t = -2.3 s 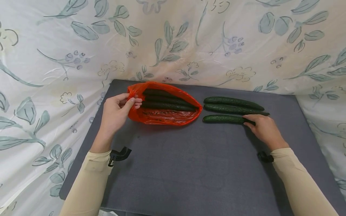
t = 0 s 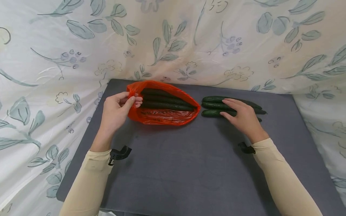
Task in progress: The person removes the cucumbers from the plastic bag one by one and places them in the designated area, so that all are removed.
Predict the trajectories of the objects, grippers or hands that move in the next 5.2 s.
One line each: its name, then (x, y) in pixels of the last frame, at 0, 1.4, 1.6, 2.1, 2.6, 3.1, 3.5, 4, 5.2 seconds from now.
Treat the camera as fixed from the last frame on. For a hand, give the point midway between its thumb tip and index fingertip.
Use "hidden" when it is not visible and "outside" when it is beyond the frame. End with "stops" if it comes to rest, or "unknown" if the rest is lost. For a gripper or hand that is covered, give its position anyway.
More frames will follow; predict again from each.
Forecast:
dark green cucumber: (167, 106) (167, 106) (167, 106) (168, 106) (167, 106) (166, 104) (166, 104) (173, 104) (190, 107)
right hand: (224, 107) (179, 107) (178, 107) (179, 108) (178, 109) (178, 105) (178, 104) (187, 105) (212, 109)

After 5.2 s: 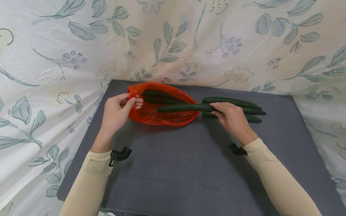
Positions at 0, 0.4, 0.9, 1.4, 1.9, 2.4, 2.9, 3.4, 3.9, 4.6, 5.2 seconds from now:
dark green cucumber: (191, 107) (200, 109) (214, 113) (222, 114) (230, 117) (230, 121) stops
right hand: (213, 109) (224, 111) (238, 116) (247, 119) (255, 123) (254, 126) (254, 127) (253, 126) (238, 119) (205, 110) (179, 111)

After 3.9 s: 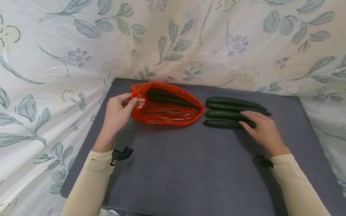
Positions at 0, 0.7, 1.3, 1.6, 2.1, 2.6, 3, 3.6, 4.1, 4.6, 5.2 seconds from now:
dark green cucumber: (172, 100) (172, 100) (172, 100) (172, 100) (172, 100) (172, 100) (172, 100) (171, 98) (171, 95) (176, 95) (187, 103)
right hand: (243, 119) (210, 110) (182, 110) (181, 111) (184, 106) (187, 102) (189, 103) (188, 102) (186, 97) (192, 97) (205, 106)

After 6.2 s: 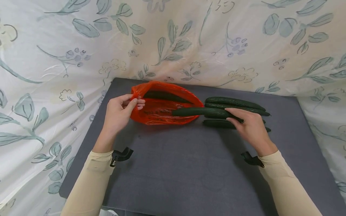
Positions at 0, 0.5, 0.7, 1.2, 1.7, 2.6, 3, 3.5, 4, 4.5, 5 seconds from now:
dark green cucumber: (209, 112) (217, 121) (221, 124) (225, 129) (231, 133) (233, 135) (234, 135) (239, 138) stops
right hand: (228, 115) (242, 121) (246, 123) (251, 131) (254, 135) (257, 137) (258, 135) (249, 128) (230, 115) (205, 106) (183, 107)

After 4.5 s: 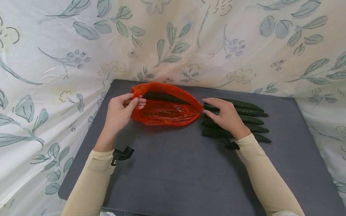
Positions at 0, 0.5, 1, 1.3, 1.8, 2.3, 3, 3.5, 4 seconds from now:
dark green cucumber: (167, 97) (167, 97) (167, 97) (167, 97) (168, 97) (168, 97) (169, 96) (169, 97) (175, 101)
right hand: (204, 107) (182, 108) (178, 109) (176, 105) (178, 100) (181, 100) (179, 97) (184, 99) (195, 104)

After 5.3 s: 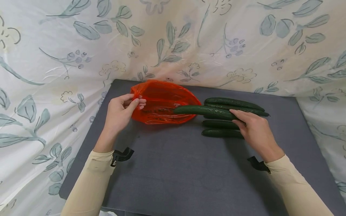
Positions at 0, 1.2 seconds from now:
dark green cucumber: (210, 112) (235, 134)
right hand: (234, 117) (261, 139)

